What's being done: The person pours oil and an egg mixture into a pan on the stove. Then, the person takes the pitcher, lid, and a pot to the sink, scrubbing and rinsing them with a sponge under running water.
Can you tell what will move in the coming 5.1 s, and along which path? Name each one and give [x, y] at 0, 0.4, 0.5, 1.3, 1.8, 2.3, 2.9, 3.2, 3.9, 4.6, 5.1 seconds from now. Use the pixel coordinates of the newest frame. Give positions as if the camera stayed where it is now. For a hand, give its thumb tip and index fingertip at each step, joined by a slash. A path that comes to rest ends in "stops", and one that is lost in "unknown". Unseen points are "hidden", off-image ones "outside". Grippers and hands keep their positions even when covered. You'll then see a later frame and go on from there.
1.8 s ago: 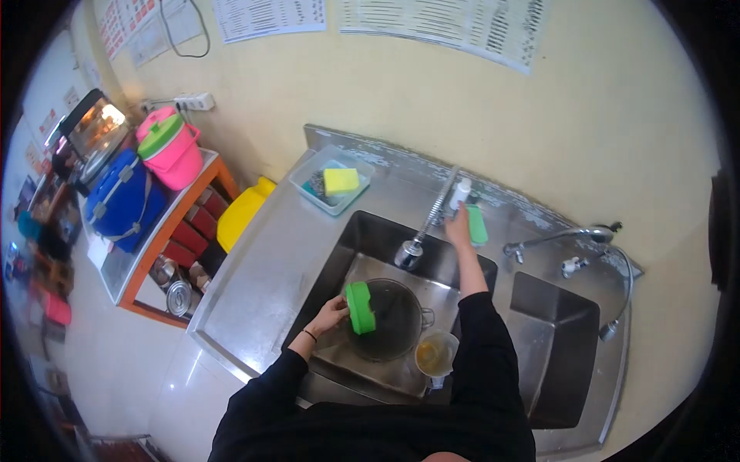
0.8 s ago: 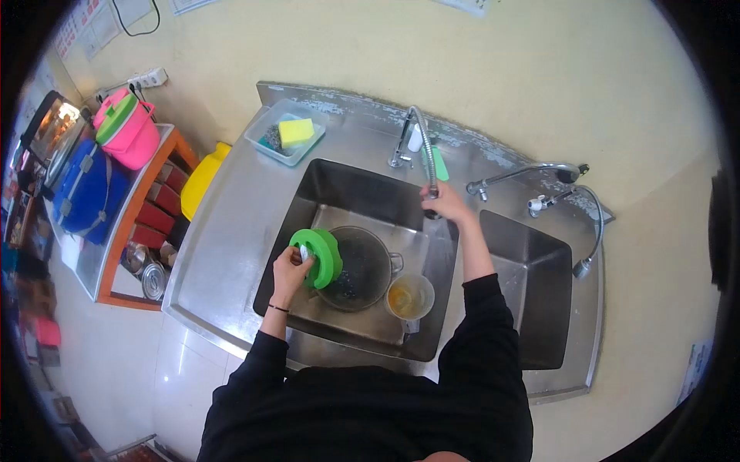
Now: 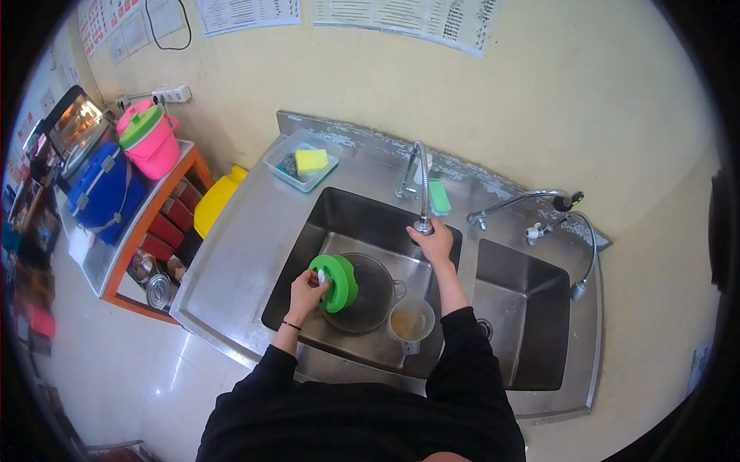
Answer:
green pitcher lid: [334, 283] [331, 276] [330, 279] [321, 284] [312, 296] [355, 265] [384, 267] [382, 270] [385, 266] [389, 268] [391, 269]
clear plastic pitcher: [412, 321] [412, 321] [411, 320] [408, 293] [403, 276] [388, 321] stops
dark metal pot: [360, 293] [360, 293] [360, 293] [347, 290] [338, 299] [333, 316] stops
left hand: [328, 282]/[320, 281] [326, 272]/[327, 274] [324, 272]/[323, 274] [313, 280]/[312, 284] [306, 290]/[299, 297] [351, 271]/[343, 262] [380, 298]/[373, 276] [375, 295]/[368, 279] [378, 293]/[371, 272] [370, 287]/[374, 277] [370, 283]/[368, 275]
right hand: [410, 230]/[427, 228] [415, 327]/[429, 331] [411, 339]/[420, 347] [413, 311]/[411, 316] [407, 292]/[408, 301] [367, 283]/[378, 265] [398, 289]/[403, 268] [395, 293]/[402, 270] [394, 293]/[407, 270] stops

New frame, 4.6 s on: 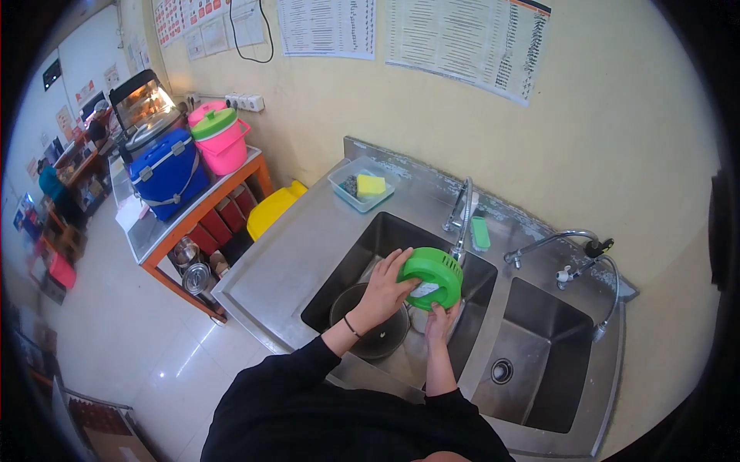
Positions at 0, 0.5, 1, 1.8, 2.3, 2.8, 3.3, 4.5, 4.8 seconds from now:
green pitcher lid: [430, 278] [432, 279] [437, 279] [433, 280] [431, 280] [426, 283] [423, 283] [445, 305] [448, 310]
left hand: [413, 289]/[417, 281] [413, 286]/[413, 279] [410, 291]/[420, 282] [415, 288]/[413, 282] [409, 289]/[414, 282] [408, 290]/[406, 285] [405, 295]/[409, 286] [386, 325]/[387, 317] [437, 309]/[438, 315]
right hand: [434, 303]/[449, 285] [433, 303]/[450, 284] [438, 304]/[455, 284] [434, 305]/[452, 285] [432, 306]/[448, 285] [431, 305]/[443, 284] [431, 307]/[444, 285] [444, 327]/[438, 316] [446, 330]/[442, 317]

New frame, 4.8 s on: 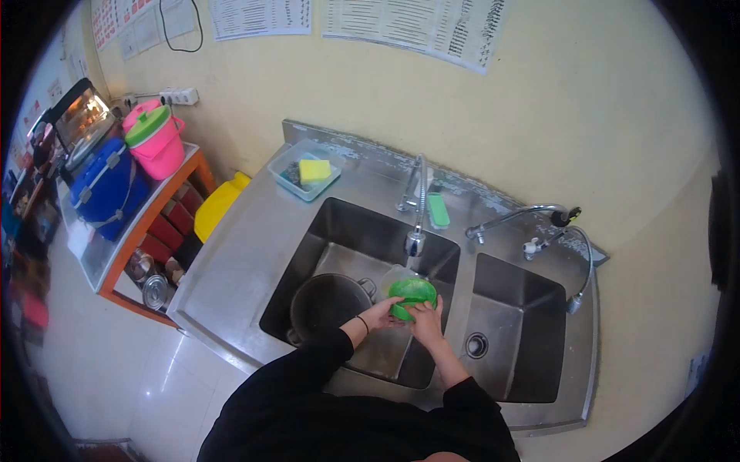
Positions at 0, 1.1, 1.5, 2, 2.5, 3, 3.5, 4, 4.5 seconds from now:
green pitcher lid: [413, 298] [404, 265] [404, 269] [387, 262] [388, 284] [301, 266] [320, 264] [339, 282] [341, 271]
yellow sponge: [314, 170] [314, 170] [314, 170] [314, 170] [314, 170] [313, 168] [338, 192] [332, 274] [327, 274]
left hand: [401, 298]/[402, 303] [391, 264]/[387, 249] [394, 267]/[388, 251] [388, 276]/[387, 253] [375, 267]/[380, 270] [317, 281]/[318, 260] [305, 240]/[313, 248] [328, 255]/[338, 260] [328, 255]/[336, 257]
right hand: [413, 321]/[407, 308] [396, 303]/[392, 280] [382, 305]/[385, 282] [405, 277]/[405, 269] [381, 255]/[380, 249] [315, 172]/[314, 165] [338, 190]/[342, 181] [326, 281]/[322, 268] [331, 297]/[323, 285]

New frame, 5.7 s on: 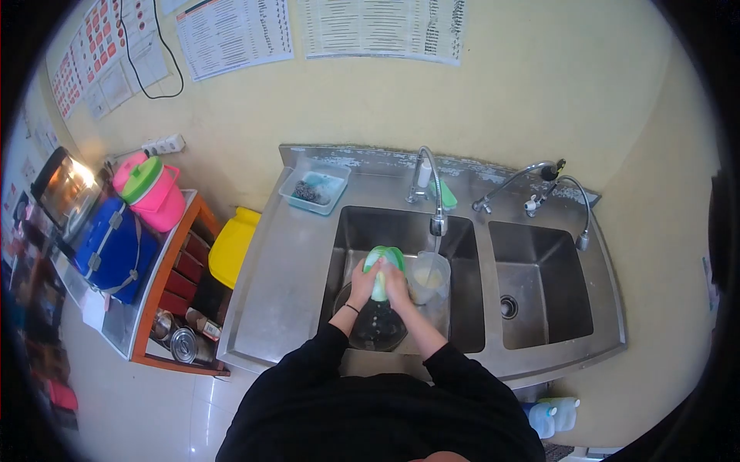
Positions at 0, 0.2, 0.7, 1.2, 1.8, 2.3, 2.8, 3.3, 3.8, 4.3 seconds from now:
green pitcher lid: [384, 266] [383, 268] [394, 295] [392, 270] [382, 279] [402, 306] [440, 328] [405, 305] stops
dark metal pot: [373, 316] [373, 316] [373, 316] [373, 316] [373, 316] [373, 316] [373, 316] [373, 314] [375, 293] [377, 284]
yellow sponge: [379, 283] [377, 284] [409, 280] [423, 269] [392, 284] [415, 311] [471, 309] [423, 266] [430, 278] [340, 297]
left hand: [379, 259]/[378, 259] [375, 253]/[376, 256] [391, 266]/[386, 274] [368, 251]/[387, 249] [361, 266]/[370, 266] [411, 304]/[410, 303] [432, 348]/[431, 346] [353, 338]/[350, 342] [355, 290]/[350, 295] [354, 265]/[344, 280]
right hand: [379, 267]/[375, 266] [374, 294]/[380, 285] [404, 291]/[395, 281] [419, 268]/[415, 260] [393, 288]/[389, 284] [421, 311]/[418, 307] [474, 307]/[473, 300] [433, 258]/[425, 255] [438, 275]/[431, 270] [347, 283]/[350, 269]

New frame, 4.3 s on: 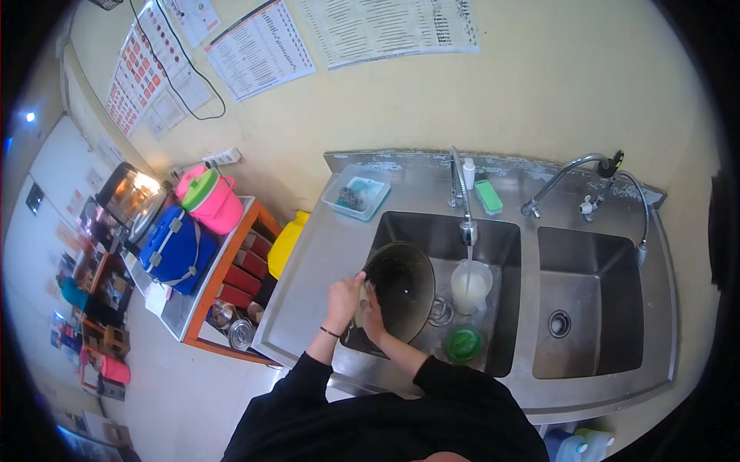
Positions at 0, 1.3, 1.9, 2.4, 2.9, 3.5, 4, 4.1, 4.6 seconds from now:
green pitcher lid: [464, 343] [464, 343] [464, 343] [464, 343] [464, 343] [441, 332] [420, 284] [415, 279] [423, 288]
dark metal pot: [395, 293] [389, 286] [385, 278] [385, 278] [385, 298] [400, 257] [413, 272] [413, 276] [417, 282]
yellow sponge: [363, 303] [375, 250] [423, 261] [424, 279] [431, 340] [444, 354] [416, 306] [419, 302] [507, 334]
left hand: [363, 275]/[356, 288] [346, 280]/[344, 298] [336, 279]/[338, 301] [331, 283]/[339, 300] [357, 284]/[356, 294] [379, 265]/[379, 269] [381, 284]/[381, 288] [381, 287]/[382, 290] [492, 311]/[487, 314]
right hand: [369, 290]/[374, 276] [373, 262]/[380, 245] [413, 279]/[409, 265] [420, 295]/[415, 289] [426, 335]/[426, 336] [439, 346]/[438, 345] [417, 296]/[421, 296] [418, 294]/[426, 293] [504, 337]/[507, 324]

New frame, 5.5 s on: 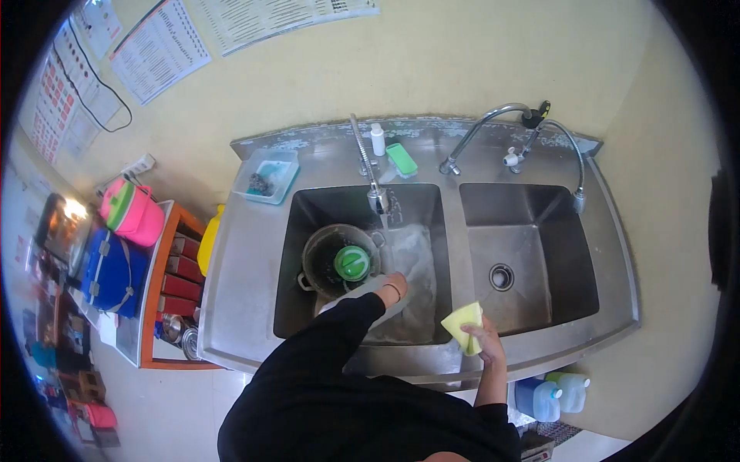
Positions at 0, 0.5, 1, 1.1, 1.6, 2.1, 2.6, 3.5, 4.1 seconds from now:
clear plastic pitcher: [368, 304] [339, 296] [391, 248] [393, 244] [384, 255] [363, 296] [329, 279] [313, 300] [312, 322]
yellow sponge: [464, 327] [450, 297] [450, 294] [460, 297] [458, 297] [447, 295] [414, 260] [308, 302] hidden
left hand: [401, 290]/[398, 278] [397, 293]/[390, 281] [379, 242]/[376, 240] [385, 240]/[378, 239] [373, 232]/[369, 246] [389, 279]/[373, 270] [379, 298]/[378, 296] [318, 335]/[298, 332] [313, 361]/[286, 360]
right hand: [463, 328]/[464, 314] [452, 290]/[452, 282] [453, 287]/[454, 279] [461, 291]/[462, 283] [461, 291]/[463, 283] [450, 287]/[449, 281] [418, 254]/[409, 247] [307, 302]/[308, 292] [288, 306]/[293, 300]

